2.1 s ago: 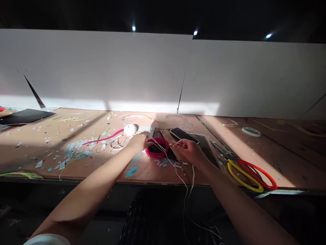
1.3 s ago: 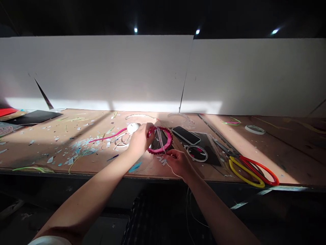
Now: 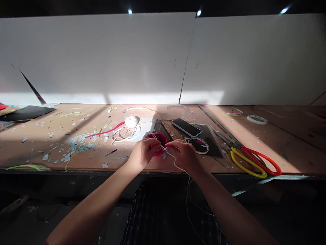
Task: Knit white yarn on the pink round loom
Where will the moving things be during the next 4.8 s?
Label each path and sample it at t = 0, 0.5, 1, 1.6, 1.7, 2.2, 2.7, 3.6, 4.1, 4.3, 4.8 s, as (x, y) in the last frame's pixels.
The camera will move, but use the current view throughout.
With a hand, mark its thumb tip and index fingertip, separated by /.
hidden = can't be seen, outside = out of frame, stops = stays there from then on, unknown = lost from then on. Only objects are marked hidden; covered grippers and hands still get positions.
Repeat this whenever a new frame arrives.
white yarn strand: (176, 163) (165, 147) (167, 152) (175, 165) (175, 166) (170, 178) (170, 170) (164, 172) stops
left hand: (160, 147)/(162, 148) (169, 150)/(170, 151) (171, 155)/(169, 155) (175, 185)/(178, 187) (175, 183)/(177, 186) (169, 163)/(171, 165) (161, 135)/(161, 138) (157, 142)/(157, 147) (161, 144)/(161, 148) unknown
right hand: (168, 147)/(164, 147) (168, 152)/(165, 151) (169, 160)/(165, 160) (175, 183)/(169, 179) (175, 181)/(171, 181) (173, 156)/(177, 165) (170, 137)/(169, 139) (177, 135)/(174, 135) (174, 138)/(171, 139) (172, 135)/(170, 137) (167, 142)/(166, 146)

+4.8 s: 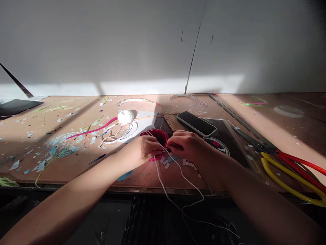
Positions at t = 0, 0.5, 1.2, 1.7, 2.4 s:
left hand: (163, 151)/(163, 157) (162, 150)/(161, 157) (162, 151)/(164, 155) (161, 152)/(163, 155) (164, 152)/(162, 148)
right hand: (170, 147)/(169, 152) (169, 147)/(169, 153) (164, 146)/(163, 148) (163, 151)/(160, 151) (165, 147)/(163, 150)

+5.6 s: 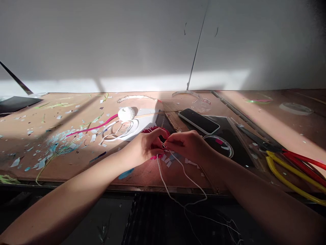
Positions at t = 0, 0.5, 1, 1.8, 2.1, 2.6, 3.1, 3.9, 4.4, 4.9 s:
left hand: (164, 153)/(168, 142) (163, 152)/(163, 154) (163, 152)/(161, 154) unknown
right hand: (166, 145)/(169, 149) (164, 149)/(165, 153) (164, 148)/(164, 152) (166, 147)/(164, 151) (168, 144)/(165, 149) (168, 142)/(165, 145) (166, 144)/(166, 147) (169, 137)/(169, 142) (166, 141)/(166, 145) (167, 141)/(169, 146)

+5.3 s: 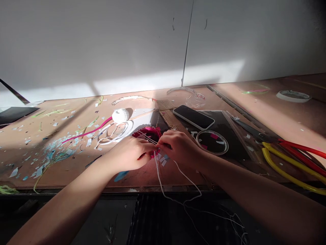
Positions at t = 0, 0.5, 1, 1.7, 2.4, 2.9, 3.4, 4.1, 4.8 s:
white yarn strand: (162, 189) (162, 189) (162, 189) (163, 189) (163, 189) (163, 190) (163, 190) (166, 205) outside
left hand: (144, 152)/(157, 154) (149, 153)/(160, 152) (149, 153)/(162, 152) (153, 149)/(157, 147) (157, 153)/(153, 147) (156, 148)/(154, 146) (156, 144)/(157, 148) (158, 157)/(158, 163) outside/(185, 234)
right hand: (159, 144)/(160, 149) (160, 140)/(161, 144) (160, 139)/(161, 144) (166, 137)/(172, 140) (159, 149)/(154, 147) (158, 140)/(158, 141) (156, 144)/(154, 140) (175, 141)/(174, 144) (202, 216)/(202, 227)

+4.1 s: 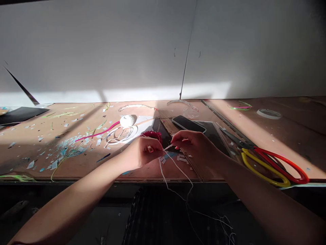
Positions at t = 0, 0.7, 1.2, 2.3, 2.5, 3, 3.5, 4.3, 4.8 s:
white yarn strand: (167, 186) (198, 212) (196, 205) (193, 197) (193, 203) (192, 197) (189, 210) (193, 195) (190, 205)
left hand: (162, 152)/(162, 157) (189, 207)/(180, 204) (191, 205)/(192, 205) (188, 216)/(191, 218) (186, 214)/(188, 216) (181, 210)/(186, 210) (180, 205)/(182, 206) (182, 207)/(187, 209) (185, 206)/(188, 207)
right hand: (175, 141)/(174, 143) (192, 191)/(192, 199) (200, 198)/(199, 218) (189, 217)/(186, 208) (191, 215)/(187, 218) (185, 203)/(188, 214) (186, 206)/(181, 196) (188, 197)/(194, 217) (198, 203)/(188, 201)

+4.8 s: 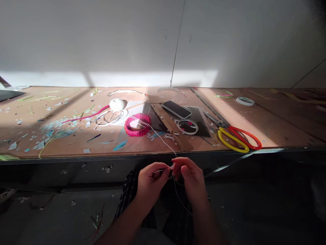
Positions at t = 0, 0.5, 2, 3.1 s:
left hand: (169, 169)/(171, 171) (170, 168)/(172, 170) (175, 172)/(180, 173) (170, 164)/(169, 172)
right hand: (178, 163)/(171, 164) (171, 164)/(172, 168) (177, 166)/(176, 166) (173, 163)/(174, 161)

